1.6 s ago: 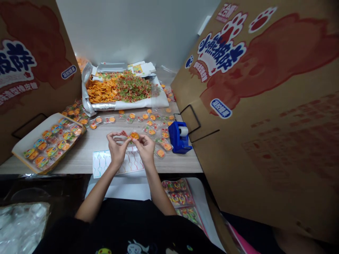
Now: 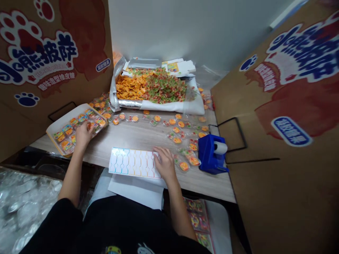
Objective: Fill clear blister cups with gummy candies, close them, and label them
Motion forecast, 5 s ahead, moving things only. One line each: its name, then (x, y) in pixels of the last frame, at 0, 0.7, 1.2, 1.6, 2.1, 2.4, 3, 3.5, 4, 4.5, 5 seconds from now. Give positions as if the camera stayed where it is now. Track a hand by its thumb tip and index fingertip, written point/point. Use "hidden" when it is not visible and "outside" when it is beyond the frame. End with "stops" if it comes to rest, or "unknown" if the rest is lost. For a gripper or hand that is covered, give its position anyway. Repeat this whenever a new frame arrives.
mostly used white sticker sheet: (137, 164) (139, 153) (144, 154) stops
clear blister cup of gummies: (119, 119) (119, 119) (119, 119) (119, 119) (119, 119) (119, 119) (122, 118) (126, 118) (137, 127) (143, 133) (140, 139)
yellow candy label sticker: hidden hidden (142, 176) (142, 176) (142, 176) (142, 164) (142, 147) (149, 128) (140, 132) (148, 138) (143, 145)
left hand: (94, 125)/(92, 123) (117, 137)/(120, 137) (125, 180)/(131, 172) (137, 167)/(138, 150) (135, 162)/(137, 150) (136, 162)/(137, 149) (117, 114)/(116, 110) (128, 122)/(125, 117) (142, 130)/(138, 130) (142, 134)/(134, 131) (143, 145)/(139, 146)
right hand: (155, 155)/(150, 149) (164, 141)/(169, 133) (157, 164)/(153, 159) (140, 165)/(140, 153) (142, 162)/(138, 157) (184, 168)/(178, 173) (145, 146)/(148, 148) (151, 130)/(157, 133) (143, 131)/(152, 136) (146, 138)/(148, 139) (144, 141)/(141, 140)

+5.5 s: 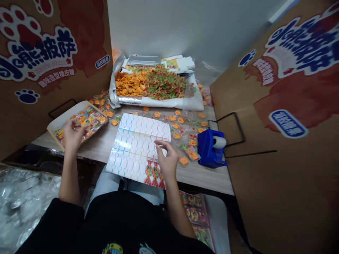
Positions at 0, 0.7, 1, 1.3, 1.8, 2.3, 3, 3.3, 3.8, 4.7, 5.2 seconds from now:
clear blister cup of gummies: (130, 137) (116, 141) (76, 126) hidden hidden hidden hidden hidden hidden hidden hidden
yellow candy label sticker: (131, 136) (116, 141) (76, 126) hidden hidden hidden hidden hidden hidden hidden hidden
clear blister cup of gummies: (182, 159) (182, 159) (182, 159) (182, 159) (182, 159) (182, 159) (182, 159) (182, 159) (182, 159) (184, 144) (181, 141)
red candy label sticker: (149, 172) (149, 172) (149, 172) (149, 172) (149, 172) (149, 172) (149, 172) (149, 172) (232, 164) (215, 147) (203, 143)
right hand: (155, 145)/(152, 141) (126, 149)/(129, 130) (156, 152)/(153, 143) (156, 163)/(153, 154) (148, 157)/(144, 156) (147, 156)/(141, 155) (146, 152)/(143, 153) (148, 154)/(146, 155) (222, 166)/(226, 170) (188, 147)/(199, 154) (179, 148)/(179, 151)

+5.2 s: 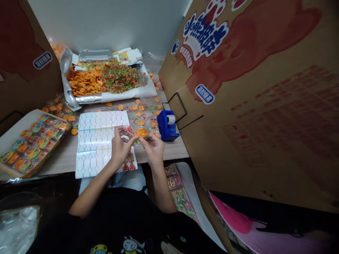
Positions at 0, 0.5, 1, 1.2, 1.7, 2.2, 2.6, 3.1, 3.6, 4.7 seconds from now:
clear blister cup of gummies: (137, 132) (129, 134) (110, 146) (46, 148) hidden hidden hidden hidden hidden hidden
red candy label sticker: (137, 132) (126, 135) (97, 148) (43, 148) hidden hidden hidden hidden hidden hidden
clear blister cup of gummies: hidden hidden hidden hidden hidden hidden hidden hidden (142, 125) (135, 134)
red candy label sticker: (126, 162) (126, 162) (126, 162) (126, 162) (126, 162) (126, 162) (126, 162) (180, 150) (158, 137) (135, 134)
left hand: (138, 136)/(129, 132) (130, 137)/(128, 139) (112, 150)/(112, 150) (60, 148)/(55, 149) (70, 151)/(66, 144) (116, 156)/(117, 147) (116, 155)/(117, 145) (134, 140)/(137, 132) (142, 130)/(142, 128) (132, 135)/(132, 134)
right hand: (139, 138)/(140, 140) (134, 135)/(142, 136) (118, 149)/(115, 138) (124, 147)/(124, 136) (125, 157)/(122, 150) (125, 152)/(120, 149) (124, 156)/(120, 152) (180, 144)/(181, 144) (160, 138)/(163, 140) (134, 136)/(137, 136)

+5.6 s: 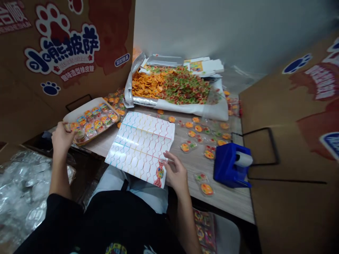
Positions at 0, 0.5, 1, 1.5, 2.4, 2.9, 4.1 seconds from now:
clear blister cup of gummies: (204, 185) (204, 185) (204, 185) (204, 185) (208, 179) (205, 152) (181, 155)
red candy label sticker: (159, 174) (159, 174) (159, 174) (159, 174) (271, 213) (209, 161) (182, 155)
left hand: (83, 130)/(75, 127) (125, 149)/(126, 139) (152, 158)/(157, 151) (153, 158)/(157, 148) (202, 174)/(208, 174) (212, 169)/(204, 155) (182, 159)/(176, 160)
right hand: (163, 160)/(163, 153) (161, 164)/(156, 154) (165, 166)/(159, 157) (174, 169)/(173, 165) (273, 219)/(276, 226) (219, 165)/(222, 171) (184, 158)/(184, 159)

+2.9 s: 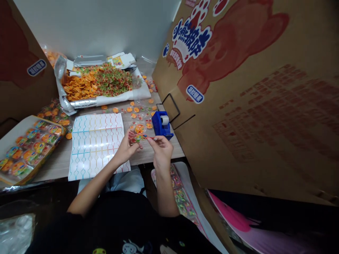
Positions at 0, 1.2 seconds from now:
clear blister cup of gummies: (136, 133) (127, 142)
red candy label sticker: (140, 138) (124, 143)
left hand: (144, 142)/(139, 134) (125, 145)/(124, 148)
right hand: (147, 137)/(152, 140) (127, 144)/(130, 144)

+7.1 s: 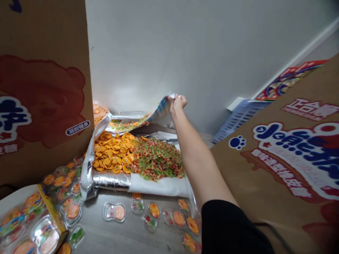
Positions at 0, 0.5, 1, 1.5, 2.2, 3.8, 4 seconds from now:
full sheet of colorful stickers: hidden (187, 65) (166, 106) (158, 92) (177, 51) outside outside

